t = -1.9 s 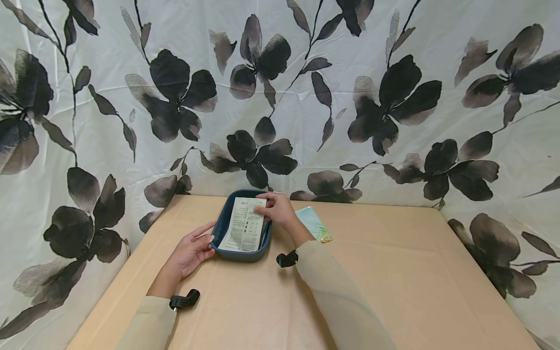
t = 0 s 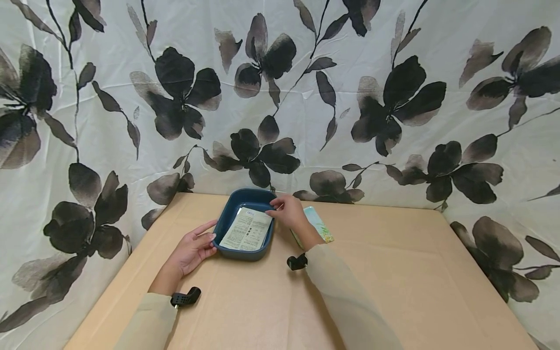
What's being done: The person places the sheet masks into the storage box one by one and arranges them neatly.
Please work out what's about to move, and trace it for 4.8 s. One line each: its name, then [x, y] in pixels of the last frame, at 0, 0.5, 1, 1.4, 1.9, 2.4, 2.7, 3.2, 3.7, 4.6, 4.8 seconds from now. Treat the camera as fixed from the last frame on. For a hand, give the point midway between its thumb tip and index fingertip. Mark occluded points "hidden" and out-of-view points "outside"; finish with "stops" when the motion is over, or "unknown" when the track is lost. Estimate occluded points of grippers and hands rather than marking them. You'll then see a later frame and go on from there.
right hand: [267, 209] [284, 209] [300, 209] [306, 209] [309, 210] [309, 213] [308, 213] [307, 212] [309, 214] [313, 210] [314, 210]

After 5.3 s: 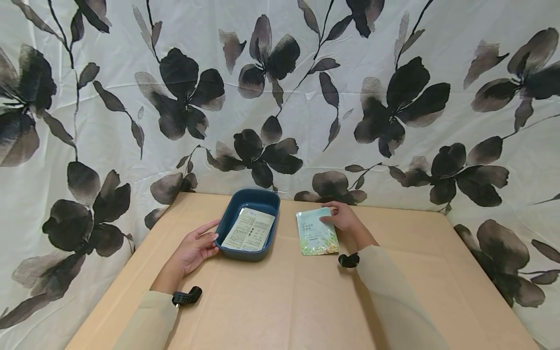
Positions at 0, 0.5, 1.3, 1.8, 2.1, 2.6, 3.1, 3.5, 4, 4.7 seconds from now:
light green floral sheet mask packet: [317, 231] [318, 234] [316, 237] [315, 239] [313, 242] [307, 247] [300, 247] [294, 246] [292, 243] [283, 236]
right hand: [321, 213] [324, 216] [328, 220] [327, 222] [324, 224] [319, 229] [313, 229] [307, 228] [304, 224] [297, 218]

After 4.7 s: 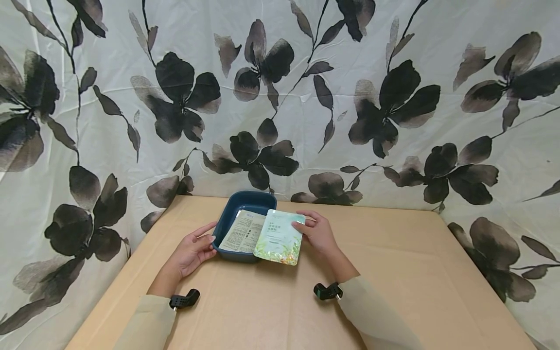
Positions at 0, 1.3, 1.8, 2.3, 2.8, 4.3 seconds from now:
light green floral sheet mask packet: [280, 237] [261, 227] [254, 223] [249, 225] [246, 228] [245, 233]
right hand: [293, 219] [274, 209] [267, 205] [259, 206] [257, 208] [266, 215]

